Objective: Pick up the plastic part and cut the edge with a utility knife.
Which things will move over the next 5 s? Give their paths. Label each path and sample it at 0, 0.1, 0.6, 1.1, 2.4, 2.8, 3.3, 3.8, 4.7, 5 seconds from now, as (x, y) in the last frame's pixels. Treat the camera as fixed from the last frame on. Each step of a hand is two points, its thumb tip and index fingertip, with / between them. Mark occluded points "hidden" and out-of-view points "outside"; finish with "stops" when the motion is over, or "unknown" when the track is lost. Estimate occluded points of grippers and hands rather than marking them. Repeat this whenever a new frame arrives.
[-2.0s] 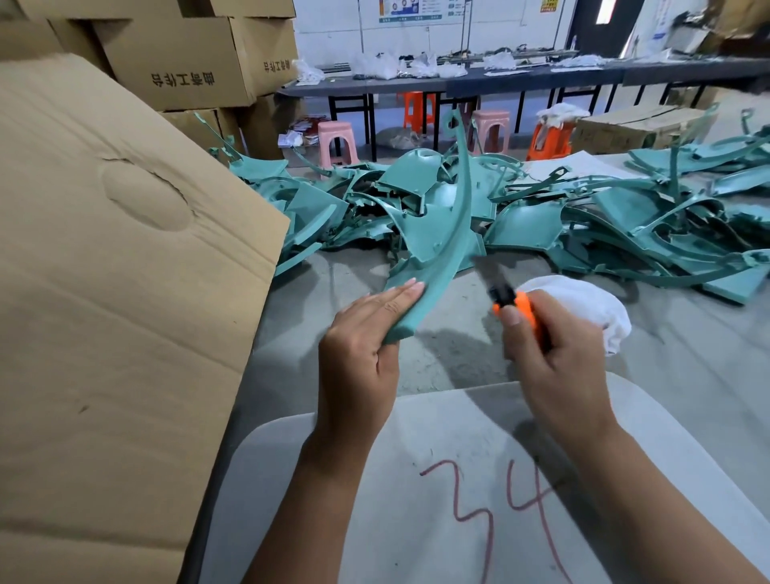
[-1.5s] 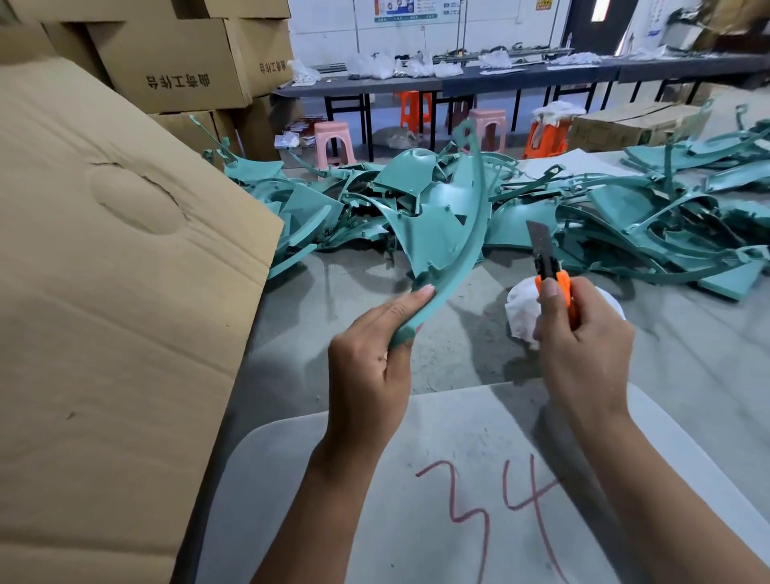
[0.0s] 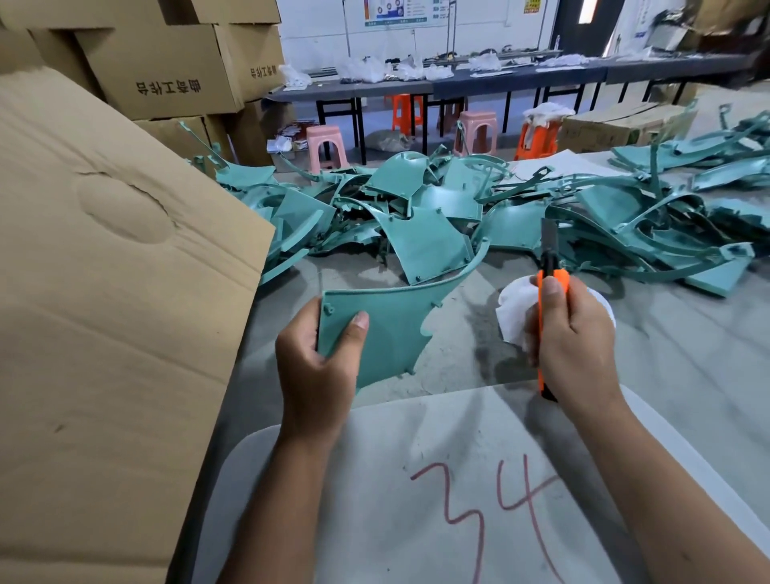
teal curved plastic part: (385, 323) (374, 331) (347, 342) (361, 352) (384, 333) (390, 324) (398, 321) (399, 316) (397, 308) (392, 311)
orange utility knife: (552, 301) (560, 307) (530, 312) (515, 328) (480, 319) (459, 325) (475, 318) (461, 318) (474, 309) (460, 317)
left hand: (358, 315)/(363, 316) (347, 308)/(347, 317) (312, 300)/(312, 317) (335, 310)/(327, 329) (370, 308)/(350, 338) (378, 311)/(355, 341) (379, 319)/(373, 331) (382, 318)/(381, 338) stops
right hand: (551, 278)/(534, 303) (553, 286)/(549, 294) (524, 304)/(521, 306) (510, 328)/(517, 346) (477, 317)/(480, 337) (452, 333)/(464, 350) (466, 323)/(473, 339) (458, 320)/(459, 338) (472, 313)/(472, 324) (457, 319)/(464, 334)

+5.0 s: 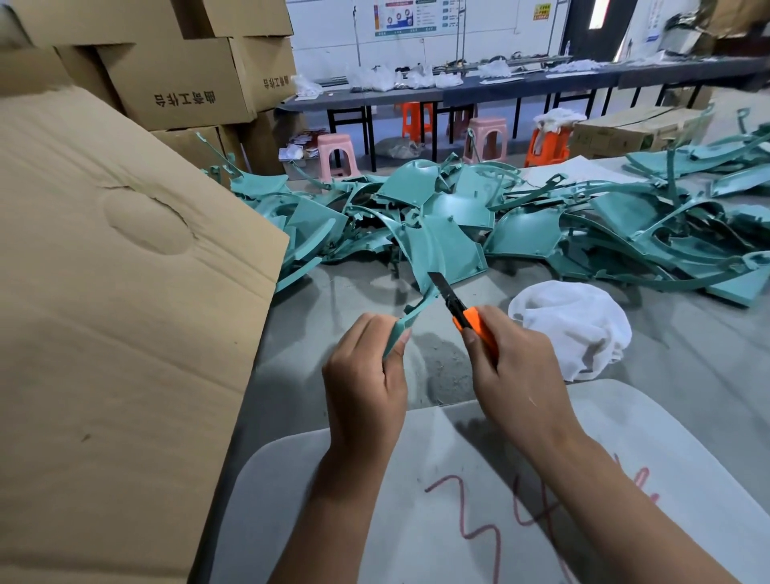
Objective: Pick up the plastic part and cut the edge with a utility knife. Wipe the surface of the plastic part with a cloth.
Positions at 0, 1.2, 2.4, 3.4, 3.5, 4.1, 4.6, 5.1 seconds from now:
teal curved plastic part: (405, 320) (411, 322) (384, 321) (497, 337) (482, 325) (425, 307) (425, 303) (488, 331)
orange utility knife: (475, 328) (467, 336) (530, 385) stops
white cloth: (571, 325) (571, 325) (551, 315) (577, 313) (598, 312) (482, 347) (463, 374) (587, 313)
left hand: (393, 327)/(392, 346) (401, 325)/(395, 351) (380, 329)/(368, 308) (465, 354)/(504, 333) (440, 349)/(484, 323) (420, 332)/(441, 307) (428, 332)/(432, 310) (447, 359)/(490, 329)
right hand: (470, 329)/(478, 344) (459, 333)/(466, 354) (571, 332)/(557, 316) (561, 287)/(540, 298) (609, 285)/(588, 296) (458, 327)/(446, 349) (450, 335)/(426, 334) (613, 288)/(593, 297)

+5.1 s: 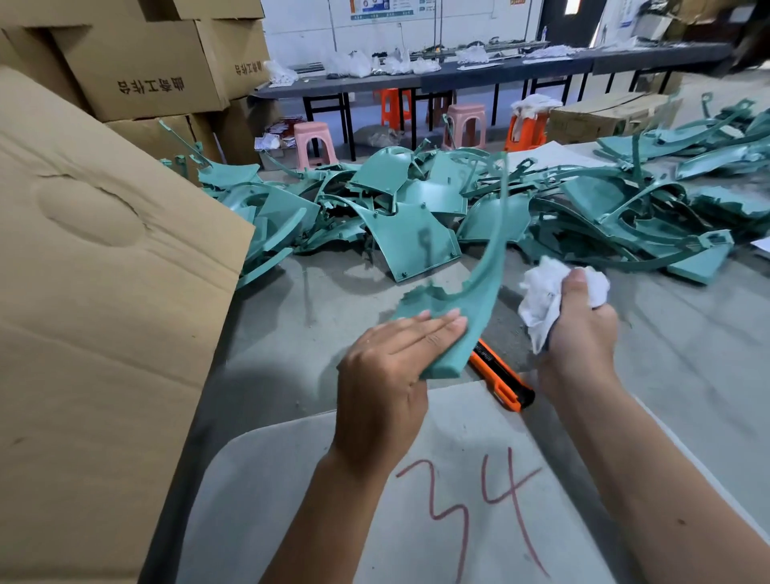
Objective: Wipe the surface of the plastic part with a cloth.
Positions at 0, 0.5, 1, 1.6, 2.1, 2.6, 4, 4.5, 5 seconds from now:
teal curved plastic part: (455, 315) (481, 343) (381, 337) (320, 356) (384, 352) (448, 353) (439, 395) (396, 379) (389, 375)
white cloth: (553, 295) (551, 280) (436, 278) (494, 287) (485, 278) (482, 290) (472, 322) (488, 369) (454, 361)
left hand: (415, 345)/(457, 313) (437, 366)/(481, 334) (389, 332)/(385, 343) (272, 305)/(297, 302) (347, 320)/(371, 334) (425, 335)/(421, 340) (413, 330)/(378, 366) (357, 307)/(374, 336) (344, 304)/(360, 341)
right hand: (577, 270)/(558, 279) (520, 276)/(531, 270) (442, 309)/(437, 281) (498, 290)/(504, 305) (523, 256)/(480, 260) (480, 281)/(471, 290) (446, 309)/(435, 323) (439, 363)/(455, 349) (426, 309)/(417, 345)

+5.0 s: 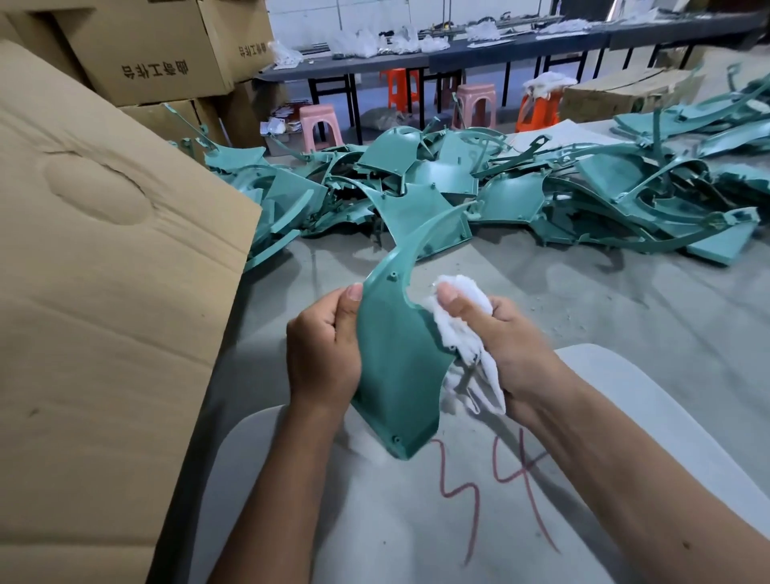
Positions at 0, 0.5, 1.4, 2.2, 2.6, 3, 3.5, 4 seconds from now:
teal curved plastic part: (399, 355) (382, 333) (370, 295) (423, 247) (413, 307) (403, 334) (423, 378) (375, 353)
white cloth: (467, 341) (437, 316) (446, 283) (456, 323) (531, 265) (466, 333) (513, 276) (499, 265)
left hand: (354, 284)/(370, 321) (315, 283)/(336, 314) (338, 277)/(351, 277) (402, 282)/(409, 273) (367, 287)/(385, 292) (344, 287)/(358, 316) (405, 312)/(416, 353) (414, 329)/(408, 359)
right hand: (438, 288)/(428, 325) (425, 290)/(431, 332) (424, 296)/(434, 316) (432, 299)/(436, 337) (529, 253)/(515, 281) (448, 279)/(430, 315) (516, 248)/(499, 257) (509, 244)/(484, 250)

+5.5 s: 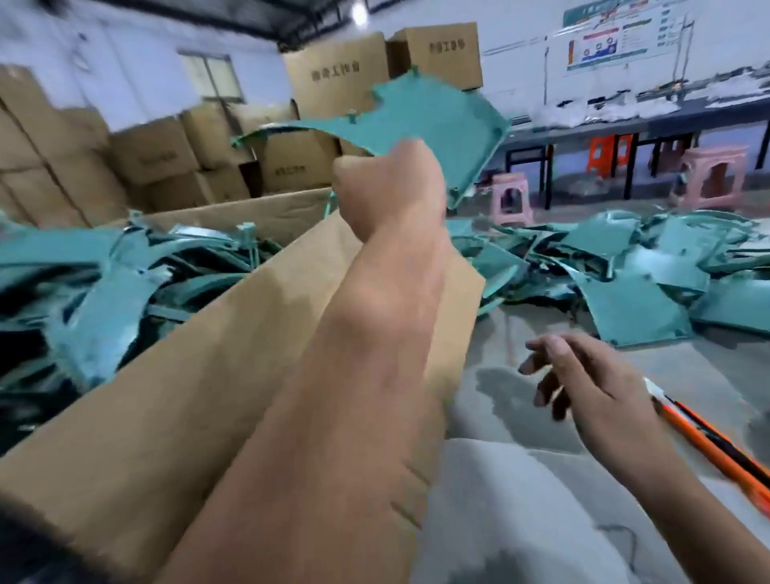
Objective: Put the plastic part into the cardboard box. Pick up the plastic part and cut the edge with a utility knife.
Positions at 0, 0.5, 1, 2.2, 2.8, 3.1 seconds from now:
orange utility knife: (712, 443) (712, 443) (712, 443) (712, 443) (680, 388) (652, 385)
teal curved plastic part: (632, 309) (632, 309) (632, 309) (605, 313) (560, 402) (573, 404)
right hand: (556, 336)/(531, 347) (320, 220)/(314, 209) (344, 236)/(329, 215) (614, 358)/(629, 359) (654, 393)/(682, 383) (644, 389)/(656, 406)

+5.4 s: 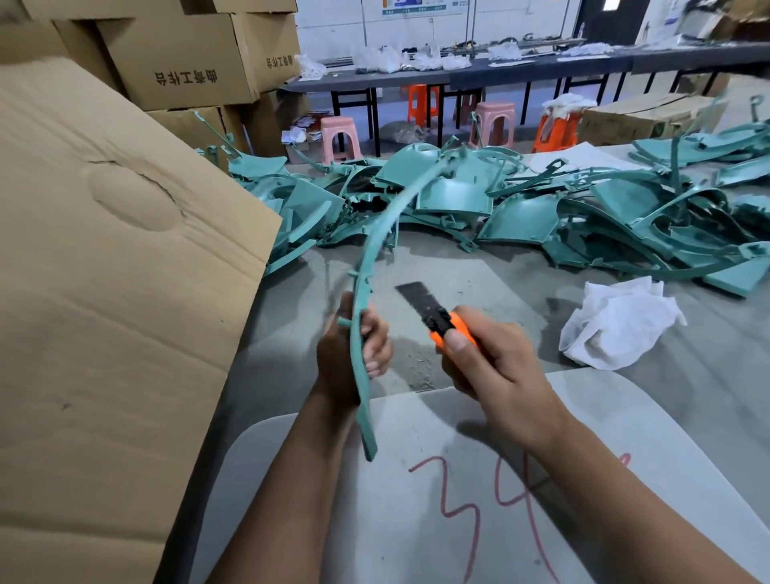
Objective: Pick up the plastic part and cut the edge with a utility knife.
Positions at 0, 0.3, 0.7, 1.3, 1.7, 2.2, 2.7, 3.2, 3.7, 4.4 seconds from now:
orange utility knife: (452, 334) (439, 335) (439, 339) (457, 325) (465, 323) (457, 324) (438, 327) (433, 327) (442, 326) (443, 324)
teal curved plastic part: (360, 325) (378, 340) (378, 346) (394, 343) (403, 346) (393, 332) (380, 324) (383, 325) (388, 330) (396, 321)
left hand: (346, 296)/(368, 325) (342, 284)/(374, 306) (333, 289)/(360, 324) (361, 293)/(398, 324) (377, 296)/(413, 340) (364, 294)/(389, 324) (370, 302)/(384, 326) (380, 308)/(387, 333) (379, 306)/(389, 332) (368, 298)/(388, 323)
right hand: (444, 328)/(450, 357) (435, 329)/(444, 361) (436, 334)/(450, 370) (454, 314)/(461, 347) (459, 311)/(471, 347) (450, 315)/(463, 349) (432, 314)/(441, 351) (430, 315)/(435, 351) (439, 312)/(449, 347) (437, 316)/(456, 345)

